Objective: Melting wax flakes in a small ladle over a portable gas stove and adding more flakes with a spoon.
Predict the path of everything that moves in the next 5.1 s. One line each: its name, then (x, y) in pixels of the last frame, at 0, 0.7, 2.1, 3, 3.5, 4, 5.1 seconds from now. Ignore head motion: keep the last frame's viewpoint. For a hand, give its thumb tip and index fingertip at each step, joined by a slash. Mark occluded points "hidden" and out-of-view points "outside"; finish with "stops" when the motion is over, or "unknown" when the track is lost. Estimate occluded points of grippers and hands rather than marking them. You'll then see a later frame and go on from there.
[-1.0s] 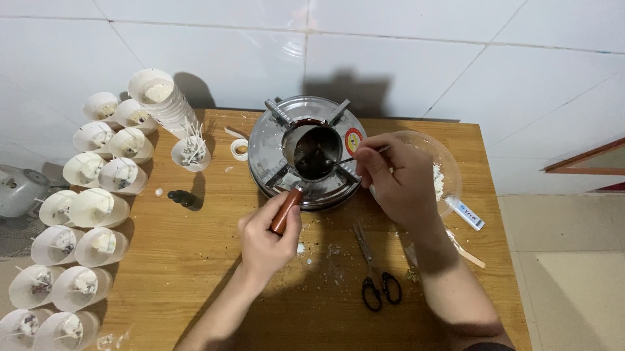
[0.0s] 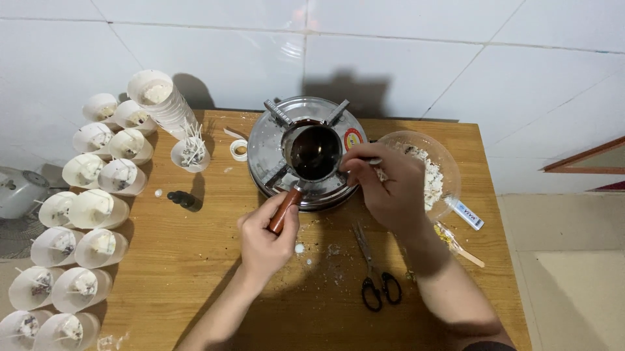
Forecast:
small steel ladle with wooden handle: (312, 159) (312, 159) (311, 161) (306, 159) (307, 159) (306, 157) (290, 234)
metal spoon: (350, 164) (348, 157) (345, 160) (333, 166) (330, 149) (333, 160) (290, 233)
left hand: (296, 208)/(301, 200) (296, 208)/(300, 201) (296, 208)/(300, 200) (292, 206)/(298, 200) (287, 205)/(297, 199) (293, 207)/(298, 202) (263, 279)/(278, 281)
right hand: (353, 154)/(343, 160) (358, 152)/(348, 157) (359, 147)/(350, 160) (355, 148)/(348, 164) (373, 131)/(358, 141) (363, 134)/(353, 146) (313, 219)/(311, 223)

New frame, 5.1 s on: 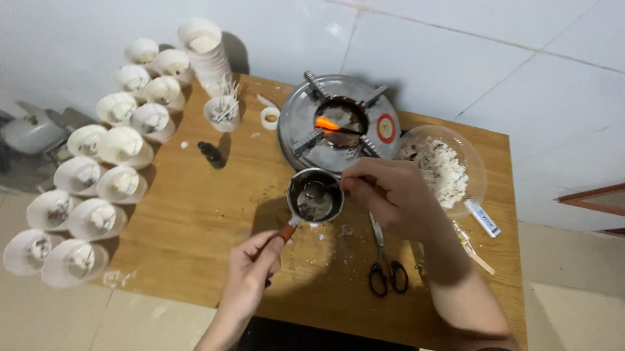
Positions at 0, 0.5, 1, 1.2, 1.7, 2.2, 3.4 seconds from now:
small steel ladle with wooden handle: (312, 201) (264, 215) (261, 212) (260, 208) (259, 205) (259, 205) (246, 169)
metal spoon: (330, 185) (255, 218) stops
left hand: (280, 240)/(293, 245) (247, 259)/(265, 264) (250, 256)/(266, 254) (254, 252)/(266, 249) (270, 269)/(253, 234) (293, 267)/(282, 266) (210, 188)/(197, 169)
right hand: (347, 181)/(344, 187) (318, 252)/(289, 240) (324, 237)/(308, 214) (328, 236)/(308, 213) (333, 241)/(313, 213) (334, 244)/(323, 215) (354, 261)/(339, 234)

